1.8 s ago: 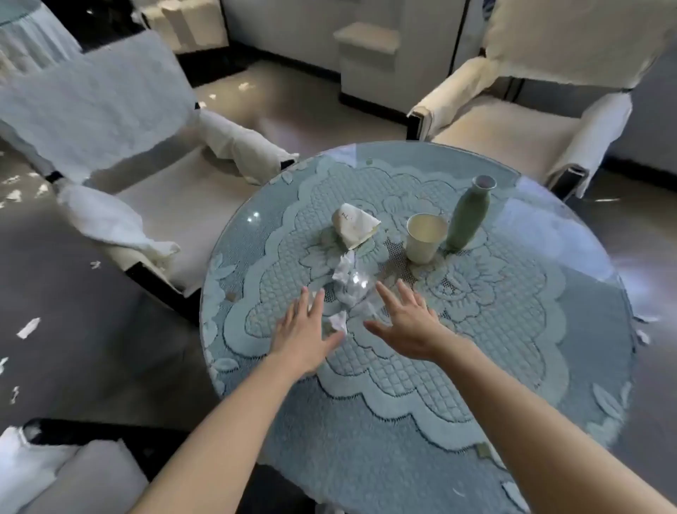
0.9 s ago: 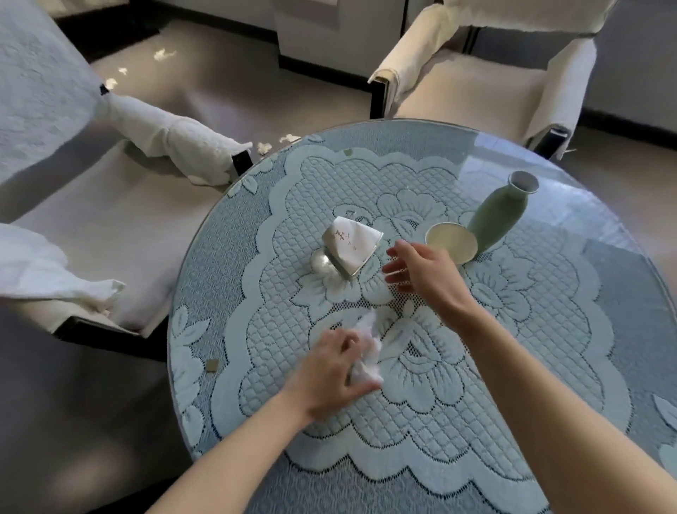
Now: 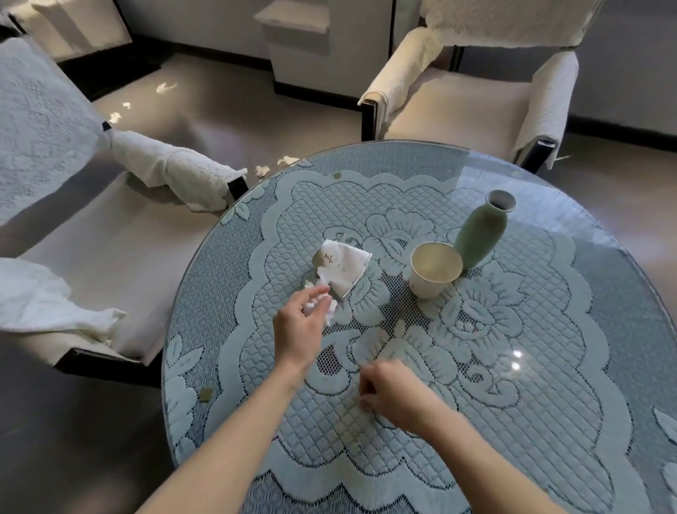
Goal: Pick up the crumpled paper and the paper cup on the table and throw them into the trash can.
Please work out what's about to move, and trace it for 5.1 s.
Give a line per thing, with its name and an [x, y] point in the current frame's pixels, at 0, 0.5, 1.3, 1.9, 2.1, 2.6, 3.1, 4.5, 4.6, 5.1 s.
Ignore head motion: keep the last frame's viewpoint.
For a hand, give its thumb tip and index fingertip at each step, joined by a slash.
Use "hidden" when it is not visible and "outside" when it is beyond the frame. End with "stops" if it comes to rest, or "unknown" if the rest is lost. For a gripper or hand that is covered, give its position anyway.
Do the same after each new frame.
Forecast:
crumpled white paper: [320, 300] [330, 229] [277, 225] [25, 329] outside outside outside outside outside outside
crushed white paper cup: [343, 265] [346, 264] [311, 239] [55, 318] outside outside outside outside outside outside
white paper cup: [434, 269] [434, 269] [399, 251] [132, 296] [58, 294] outside outside outside outside outside
left hand: [329, 295]/[327, 283] [358, 288]/[333, 225] [330, 258]/[283, 216] [60, 328]/outside outside outside outside outside outside outside
right hand: [364, 393]/[361, 390] [436, 245]/[440, 239] [372, 259]/[414, 214] [97, 328]/[120, 246] [19, 318]/[49, 243] outside outside outside outside outside

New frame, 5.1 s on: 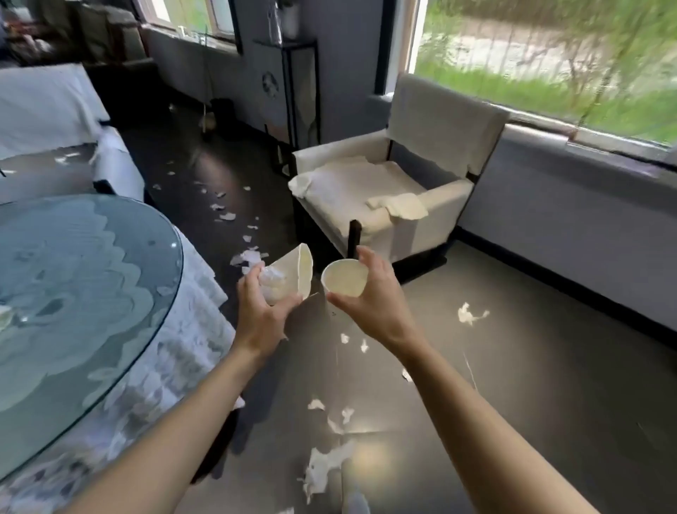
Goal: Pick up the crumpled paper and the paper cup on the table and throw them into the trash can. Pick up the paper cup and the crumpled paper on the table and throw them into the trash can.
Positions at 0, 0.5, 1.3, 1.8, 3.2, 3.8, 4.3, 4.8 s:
crumpled white paper: [256, 265] [238, 133] [206, 54] [186, 43] [211, 81] hidden hidden hidden
crushed white paper cup: [290, 274] [256, 139] [218, 58] [195, 46] [214, 82] hidden hidden hidden
white paper cup: [344, 281] [286, 125] [237, 50] [207, 36] [220, 83] [210, 63] hidden hidden
left hand: [298, 292]/[265, 255] [264, 142]/[241, 133] [223, 60]/[208, 55] [198, 46]/[187, 43] [215, 78]/[214, 84] [210, 57]/[214, 61] [211, 13]/[222, 8] [186, 19]/[196, 10]
right hand: [324, 292]/[355, 242] [278, 131]/[294, 111] [232, 53]/[241, 44] [203, 38]/[210, 30] [217, 81]/[226, 81] [211, 59]/[220, 60] [215, 14]/[224, 11] [186, 18]/[185, 13]

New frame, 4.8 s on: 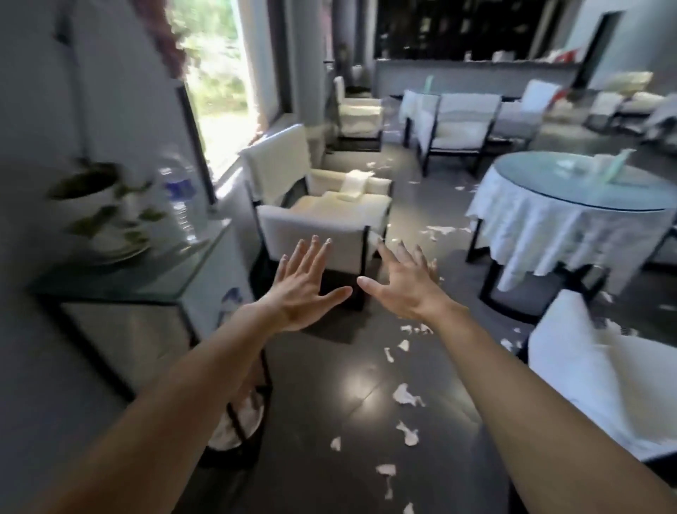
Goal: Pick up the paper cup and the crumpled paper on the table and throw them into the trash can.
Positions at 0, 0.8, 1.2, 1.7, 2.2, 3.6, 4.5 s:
crushed white paper cup: [567, 165] [567, 165] [567, 165] [567, 165] [567, 165] [569, 153] [601, 176]
white paper cup: [601, 164] [601, 164] [601, 164] [601, 164] [601, 164] [590, 155] [598, 180]
left hand: [352, 285]/[330, 235] [471, 162]/[466, 143] [522, 140]/[517, 129] [553, 127]/[547, 123] [574, 142]/[575, 141] [572, 154]/[570, 151] [591, 170]/[612, 182]
right hand: [358, 275]/[376, 234] [490, 161]/[507, 150] [534, 141]/[553, 133] [576, 127]/[592, 125] [597, 135]/[602, 144] [583, 149]/[602, 148] [596, 168]/[613, 173]

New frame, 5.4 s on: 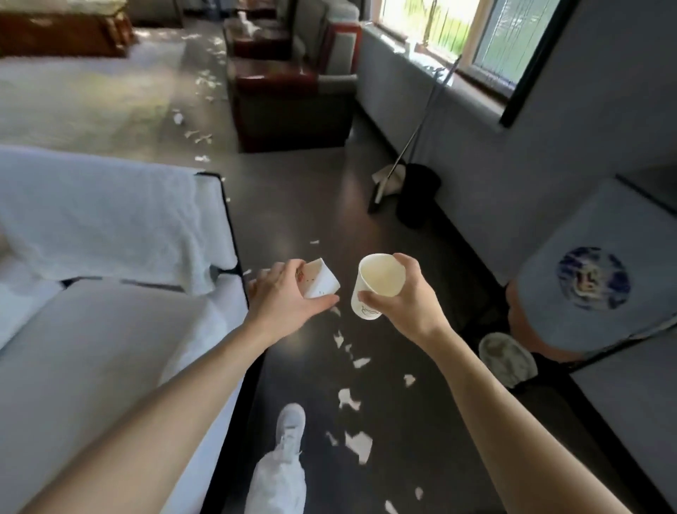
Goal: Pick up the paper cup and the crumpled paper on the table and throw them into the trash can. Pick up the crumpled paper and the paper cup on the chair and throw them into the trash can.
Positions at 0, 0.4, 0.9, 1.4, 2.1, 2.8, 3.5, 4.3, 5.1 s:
crushed white paper cup: [319, 280] [353, 127] [412, 99] [427, 122] [423, 153] hidden hidden hidden hidden
white paper cup: [377, 283] [400, 130] [444, 96] [448, 123] [427, 160] hidden hidden hidden hidden
left hand: [338, 292]/[307, 261] [363, 133]/[345, 117] [420, 102]/[406, 98] [429, 125]/[423, 121] [426, 152]/[422, 147] [321, 21]/[306, 11] outside outside outside
right hand: [361, 291]/[393, 250] [386, 131]/[414, 116] [435, 95]/[453, 94] [442, 123]/[457, 122] [431, 155]/[443, 158] [328, 11]/[329, 5] outside outside outside

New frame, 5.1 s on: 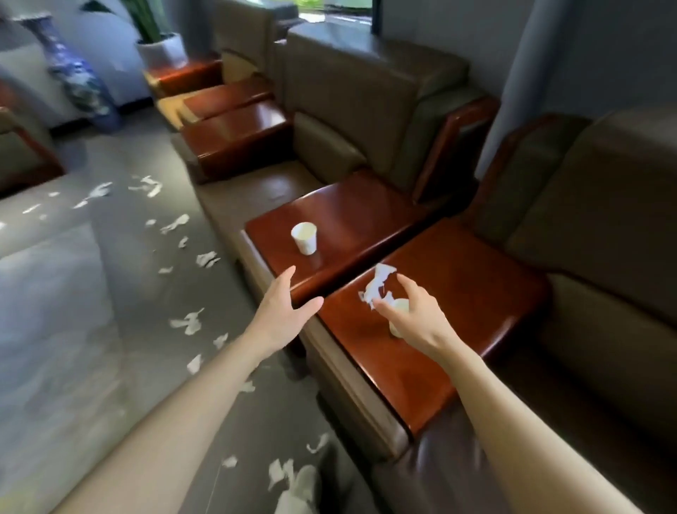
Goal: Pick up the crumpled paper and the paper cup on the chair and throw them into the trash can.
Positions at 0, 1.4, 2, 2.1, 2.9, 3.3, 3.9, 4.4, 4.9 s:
crumpled white tissue strip: [376, 285] [328, 229] [311, 225] [311, 223] hidden hidden [323, 239] [326, 240] [337, 245]
white paper cup: [305, 237] [305, 237] [305, 237] [305, 237] [305, 237] [305, 237] [323, 238] [327, 241] [339, 246]
white paper cup: [399, 317] [383, 246] [358, 263] [357, 263] [363, 259] [366, 265] [366, 271] stops
small white paper scrap: hidden hidden [379, 257] [379, 257] [379, 257] [379, 257] [379, 257] [383, 272] hidden
left hand: [320, 297]/[292, 264] [313, 227]/[323, 225] [304, 225]/[304, 224] [304, 224]/[305, 224] [320, 220]/[313, 208] [324, 234]/[311, 210] [326, 241]/[321, 219] [332, 243]/[322, 215] [342, 249]/[334, 220]
right hand: [371, 294]/[397, 271] [371, 245]/[396, 229] [344, 260]/[371, 249] [342, 259]/[370, 248] [349, 258]/[377, 246] [350, 266]/[380, 255] [383, 255]/[395, 263] [389, 279]/[385, 276] [372, 260]/[374, 255]

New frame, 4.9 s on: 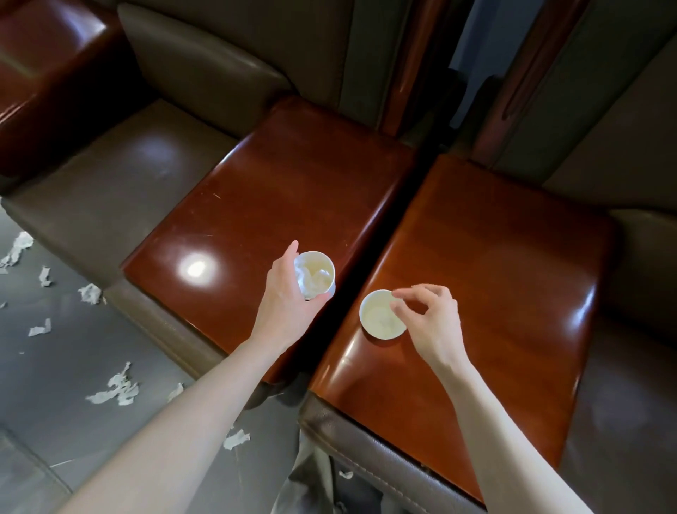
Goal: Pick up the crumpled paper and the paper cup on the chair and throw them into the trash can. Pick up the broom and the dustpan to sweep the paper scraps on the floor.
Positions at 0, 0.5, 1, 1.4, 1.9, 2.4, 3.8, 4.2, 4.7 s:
crumpled white tissue strip: [312, 279] [314, 241] outside hidden hidden hidden hidden outside hidden
white paper cup: [314, 276] [317, 241] outside hidden hidden hidden hidden outside outside
white paper cup: [383, 315] [396, 263] outside hidden hidden hidden hidden outside outside
left hand: [329, 292]/[293, 239] [339, 261]/[301, 188] outside unknown
right hand: [393, 300]/[392, 287] [371, 264]/[417, 237] outside unknown

